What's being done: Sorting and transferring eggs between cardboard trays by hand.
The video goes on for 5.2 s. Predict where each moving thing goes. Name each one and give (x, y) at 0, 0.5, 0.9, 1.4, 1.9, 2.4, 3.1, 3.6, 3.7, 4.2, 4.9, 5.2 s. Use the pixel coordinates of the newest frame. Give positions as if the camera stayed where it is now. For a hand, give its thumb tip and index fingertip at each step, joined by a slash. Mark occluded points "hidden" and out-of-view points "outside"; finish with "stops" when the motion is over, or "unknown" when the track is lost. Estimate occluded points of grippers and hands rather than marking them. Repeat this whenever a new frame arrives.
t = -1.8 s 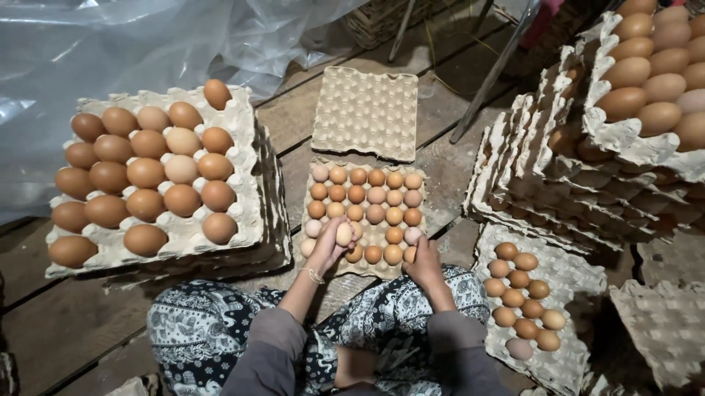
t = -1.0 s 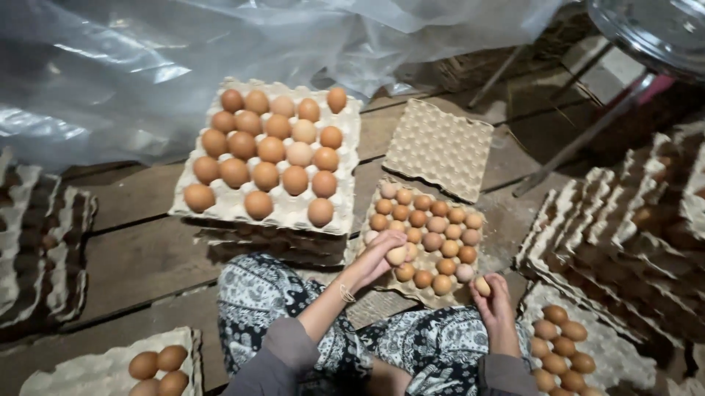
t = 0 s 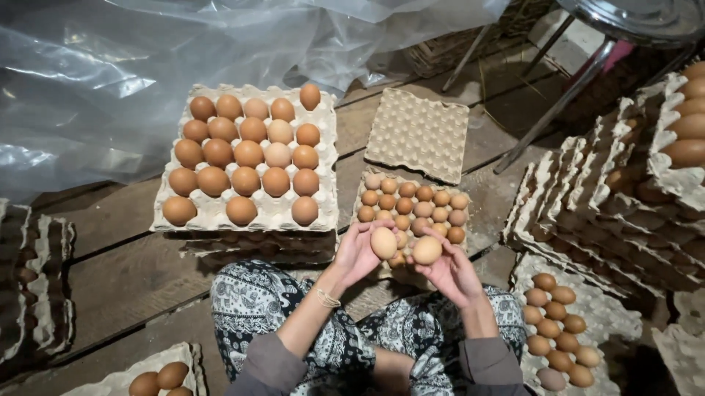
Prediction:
pale pinkish egg: (383, 243) (339, 241) (212, 209) (219, 214) (220, 215) (211, 207) stops
light tan egg: (426, 250) (394, 221) (283, 208) (276, 218) (272, 220) (274, 210) stops
tan egg: (396, 254) (396, 254) (396, 254) (396, 254) (396, 254) (396, 254) (396, 254) (396, 254) (396, 254) (398, 253) (417, 265) (411, 254)
pale cream egg: (360, 242) (360, 242) (360, 242) (360, 242) (360, 242) (360, 242) (360, 242) (360, 242) (360, 242) (360, 242) (359, 246) (378, 254)
left hand: (368, 223)/(392, 221) (332, 233)/(334, 218) (228, 213)/(196, 195) (203, 218)/(204, 198) (240, 221)/(232, 208) (149, 235)/(135, 222) (337, 244)/(339, 248) (366, 260)/(363, 235) (365, 258)/(360, 229) (363, 255)/(358, 226) (363, 253)/(361, 235) (389, 264)/(383, 242)
right hand: (446, 239)/(424, 225) (399, 230)/(404, 203) (270, 229)/(286, 199) (270, 236)/(275, 202) (265, 236)/(265, 209) (280, 232)/(274, 198) (425, 216)/(430, 199) (439, 256)/(439, 241) (423, 254)/(421, 240) (395, 264)/(396, 243) (419, 247)/(416, 249) (414, 241)/(412, 242)

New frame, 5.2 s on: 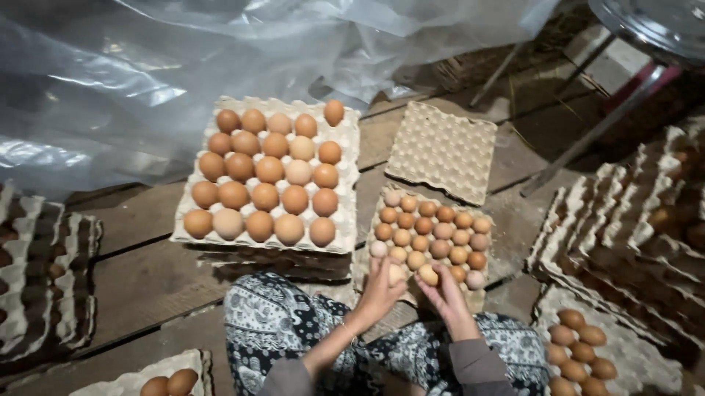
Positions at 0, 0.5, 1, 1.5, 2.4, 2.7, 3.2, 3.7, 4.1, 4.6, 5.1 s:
tan egg: (428, 275) (362, 144) (336, 141) (331, 133) stops
pale cream egg: (394, 275) (339, 260) (295, 115) (321, 124) (310, 107) stops
left hand: (405, 286)/(400, 263) (338, 258)/(344, 244) (305, 121)/(291, 100) (316, 109)/(318, 104) (340, 125)/(337, 119) (364, 134)/(363, 120) (396, 272)/(389, 260) (374, 270)/(369, 255) (379, 255)/(371, 237) (401, 263)/(391, 243) (401, 255)/(393, 239)
right hand: (432, 262)/(430, 263) (353, 152)/(368, 132) (339, 154)/(341, 132) (404, 191)/(401, 179) (470, 233)/(465, 224) (488, 255)/(485, 246) (464, 264)/(459, 255) (411, 243)/(424, 230) (415, 238)/(424, 231) (428, 241)/(443, 226) (424, 234)/(428, 229)

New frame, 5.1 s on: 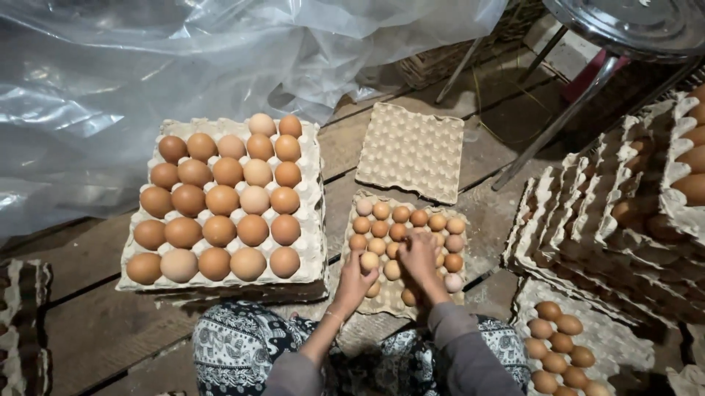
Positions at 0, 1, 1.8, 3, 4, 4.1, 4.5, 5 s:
brown egg: (398, 231) (409, 221) (231, 136) stops
yellowish tan egg: (369, 261) (371, 307) (193, 234) (204, 144) (211, 133) (211, 134) (265, 128) (325, 186)
left hand: (378, 271)/(368, 254) (369, 293)/(377, 293) (194, 242)/(186, 217) (174, 116)/(190, 123) (216, 139)/(213, 128) (214, 143)/(216, 126) (232, 123)/(242, 118) (294, 157)/(316, 166)
right hand: (400, 244)/(405, 238) (421, 219)/(410, 209) (223, 151)/(236, 126) (297, 163)/(286, 158) (433, 299)/(428, 294) (433, 303)/(427, 296) (387, 247)/(380, 237) (322, 211)/(338, 161)

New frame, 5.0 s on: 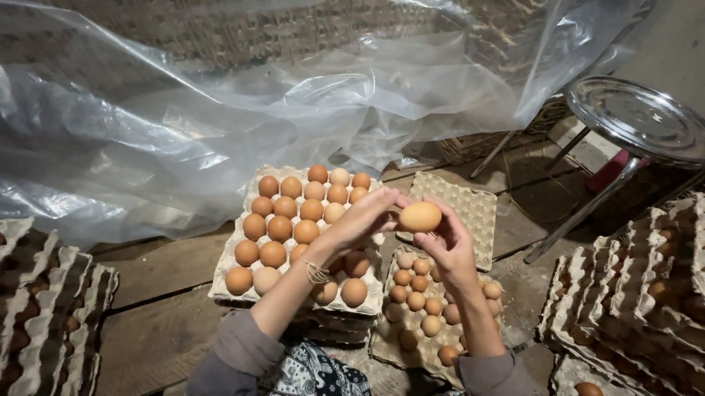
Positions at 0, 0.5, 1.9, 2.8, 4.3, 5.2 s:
yellowish tan egg: (420, 217) (404, 228) (287, 170) (299, 161) stops
orange-tan egg: (467, 352) (467, 352) (467, 352) (467, 352) (461, 324) hidden
left hand: (393, 192)/(405, 202) (383, 194)/(399, 198) (292, 181)/(288, 164) (451, 277)/(458, 260) (428, 323)/(434, 310) (403, 324)/(402, 310)
right hand: (414, 237)/(428, 199) (408, 245)/(406, 205) (411, 252)/(397, 243) (486, 306)/(482, 298) (456, 335)/(463, 310) (467, 324)/(464, 315)

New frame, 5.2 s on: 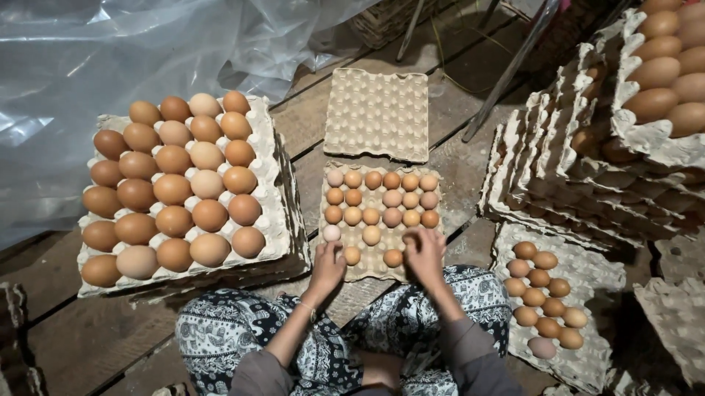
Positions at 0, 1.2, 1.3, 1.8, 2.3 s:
left hand: (344, 259)/(342, 245) (337, 290)/(336, 270) (339, 296)/(339, 270) (342, 284)/(337, 271) (341, 278)/(342, 260)
right hand: (408, 243)/(403, 235) (359, 247)/(346, 219) (358, 247)/(349, 221) (444, 239)/(439, 230) (406, 260)/(400, 247)

